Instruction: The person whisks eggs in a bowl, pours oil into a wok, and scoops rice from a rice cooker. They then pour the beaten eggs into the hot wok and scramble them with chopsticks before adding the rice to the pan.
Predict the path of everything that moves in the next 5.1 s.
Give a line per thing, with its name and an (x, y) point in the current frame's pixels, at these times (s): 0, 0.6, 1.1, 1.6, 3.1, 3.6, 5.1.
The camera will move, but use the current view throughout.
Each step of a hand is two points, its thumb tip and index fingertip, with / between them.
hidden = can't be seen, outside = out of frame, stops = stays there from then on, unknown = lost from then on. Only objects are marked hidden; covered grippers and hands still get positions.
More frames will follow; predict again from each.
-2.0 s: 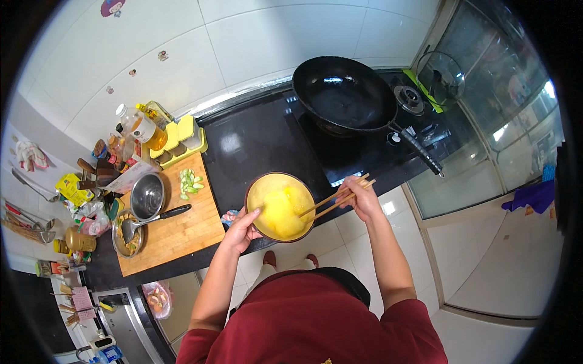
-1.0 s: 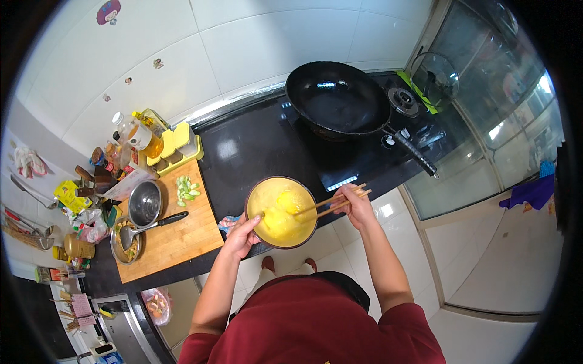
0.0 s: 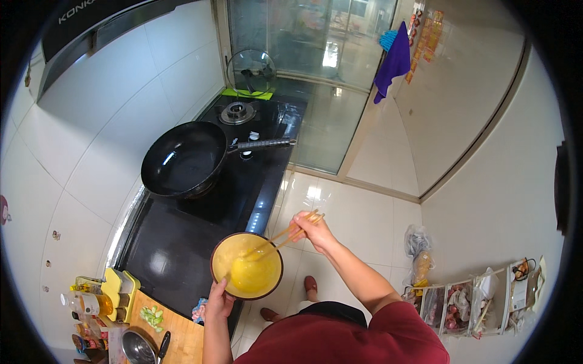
yellow egg bowl with brown rim: (247, 266) (303, 260) (341, 251) (373, 242) (317, 245) (328, 246) (343, 243)
pair of wooden chopsticks: (283, 238) (356, 232) (417, 230) (421, 231) (362, 238) (376, 227) (380, 227)
left hand: (224, 278)/(227, 268) (283, 275)/(285, 264) unknown
right hand: (294, 220)/(292, 228) (368, 210)/(363, 217) (425, 217)/(420, 222) (432, 214)/(428, 219) (378, 218)/(373, 224) (393, 213)/(387, 219) (396, 214)/(392, 220)

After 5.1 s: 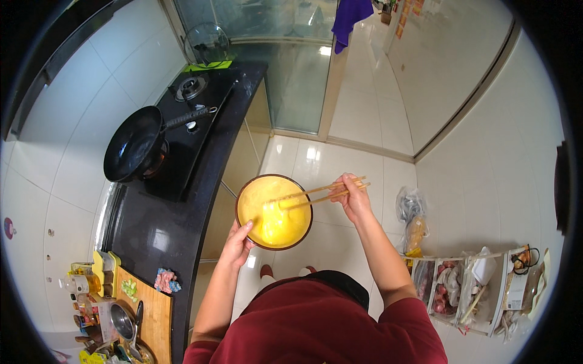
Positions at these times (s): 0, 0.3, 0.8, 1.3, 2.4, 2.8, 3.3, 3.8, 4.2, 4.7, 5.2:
yellow egg bowl with brown rim: (274, 212) (274, 211) (274, 210) (273, 214) (255, 228) (225, 252) (172, 267) (146, 261) (141, 255) stops
pair of wooden chopsticks: (321, 194) (320, 199) (328, 180) (319, 198) (298, 207) (250, 223) (181, 249) (147, 246) (121, 233) stops
left hand: (252, 221)/(251, 211) (251, 220)/(251, 208) (251, 220)/(252, 208) (249, 224)/(253, 216) (237, 242)/(235, 230) (215, 267)/(213, 255) (172, 280)/(173, 269) (154, 274)/(154, 266) (152, 267)/(153, 263) (155, 271)/(158, 275) (174, 307)/(170, 311)
right hand: (342, 178)/(336, 186) (343, 175)/(338, 181) (348, 164)/(343, 172) (336, 171)/(332, 180) (311, 175)/(308, 184) (269, 185)/(269, 194) (206, 204)/(208, 211) (174, 224)/(174, 224) (164, 242)/(166, 243) (103, 281)/(91, 260) (87, 294)/(75, 273)

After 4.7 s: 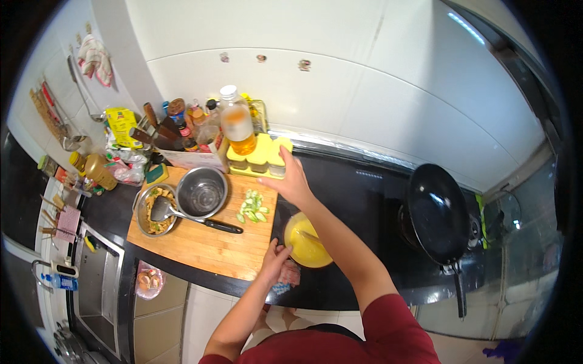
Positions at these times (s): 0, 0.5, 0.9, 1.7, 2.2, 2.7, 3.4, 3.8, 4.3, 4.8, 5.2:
clear cooking oil bottle: (237, 123) (236, 122) (252, 149) (374, 317) (428, 312) (454, 295) (457, 287) (458, 286) stops
white bottle cap: (229, 92) (229, 91) (248, 111) (411, 353) (375, 299) (339, 301) (326, 296) (328, 295) (328, 296) (328, 296) (327, 300)
left hand: (289, 248)/(279, 240) (254, 291)/(245, 278) (240, 271)/(228, 249) (368, 308)/(380, 291) (344, 273)/(340, 269) (318, 285)/(316, 283) (307, 281)/(306, 281) stops
right hand: (261, 180)/(284, 148) (225, 129)/(250, 106) (243, 165)/(263, 131) (359, 334)/(387, 297) (415, 314)/(439, 294) (448, 292)/(461, 279) (452, 283)/(463, 271) (454, 281)/(464, 270) stops

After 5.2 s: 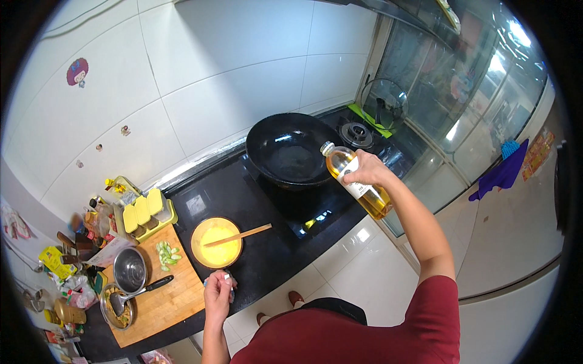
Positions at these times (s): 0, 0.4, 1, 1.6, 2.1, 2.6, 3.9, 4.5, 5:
clear cooking oil bottle: (357, 181) (355, 181) (355, 177) (299, 201) (249, 254) (199, 293) (116, 200) stops
white bottle cap: (227, 277) (227, 277) (228, 276) (237, 239) (218, 257) (152, 311) (100, 182) (94, 183) (94, 183)
left hand: (228, 277)/(229, 278) (229, 278)/(230, 279) (230, 278)/(231, 278) (241, 247)/(234, 233) (223, 259)/(211, 251) (178, 314)/(168, 294) (185, 320)/(173, 311) (238, 292)/(235, 276) (239, 293)/(228, 279)
right hand: (346, 181)/(356, 165) (345, 182)/(354, 164) (344, 177)/(355, 159) (296, 222)/(313, 180) (250, 272)/(245, 233) (215, 308)/(192, 275) (114, 209)/(119, 183) (152, 254)/(145, 223) (188, 288)/(178, 271)

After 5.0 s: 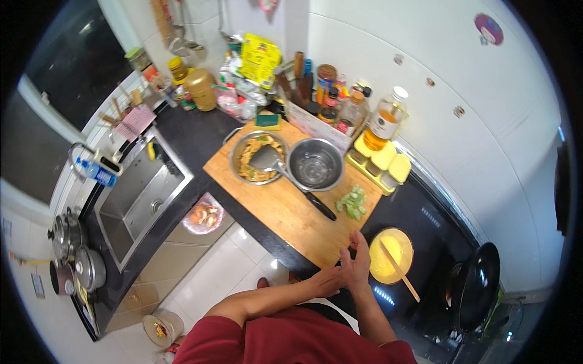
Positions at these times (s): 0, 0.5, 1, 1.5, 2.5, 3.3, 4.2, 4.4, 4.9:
metal lid with white knob: (86, 269) (86, 269) (86, 269) (82, 267) (90, 250) (109, 276) (146, 289) (123, 263) (50, 278)
metal rice cooker inner pot: (96, 271) (96, 271) (96, 271) (96, 271) (96, 271) (96, 271) (97, 259) (97, 263) (87, 271)
left hand: (340, 286)/(352, 273) (223, 287)/(214, 273) (145, 309)/(140, 304) (121, 303)/(120, 300) (96, 317)/(87, 318) (85, 310)/(81, 308) (103, 272)/(107, 268) (102, 275)/(107, 272) (86, 315)/(85, 309)
right hand: (341, 250)/(355, 233) (197, 267)/(198, 252) (112, 298)/(107, 287) (87, 271)/(82, 263) (89, 249)/(91, 246) (107, 276)/(106, 271) (146, 290)/(142, 284) (122, 265)/(120, 259) (50, 273)/(46, 269)

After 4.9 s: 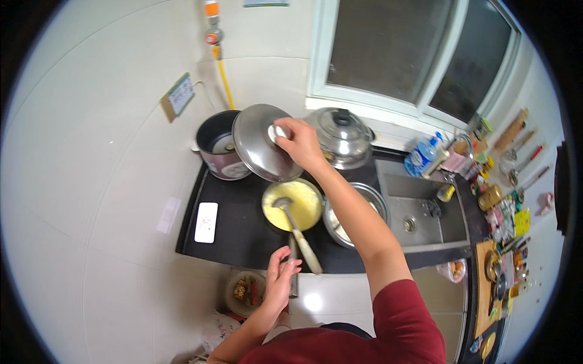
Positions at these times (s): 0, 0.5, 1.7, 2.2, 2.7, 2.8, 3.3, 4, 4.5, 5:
metal lid with white knob: (270, 143) (224, 132) (226, 131) (226, 131) hidden hidden hidden hidden hidden hidden
metal rice cooker inner pot: (353, 216) (353, 216) (352, 217) (405, 266) (470, 306) (477, 307) (493, 309) (485, 313) stops
metal rice spoon: hidden hidden (351, 212) (420, 280) (482, 314) (487, 315) (499, 310) (502, 314) (494, 311) (502, 308)
left hand: (290, 260)/(289, 249) (237, 253)/(235, 244) (296, 217)/(312, 219) (394, 253)/(391, 248) (471, 284)/(469, 283) (479, 287)/(478, 286) (496, 288)/(493, 291) (486, 293)/(488, 290) stops
right hand: (281, 139)/(279, 125) (224, 127)/(221, 122) (369, 235)/(372, 237) (419, 282)/(418, 277) (471, 326)/(468, 323) (475, 330)/(472, 328) (479, 319)/(480, 321) (487, 321)/(487, 321) stops

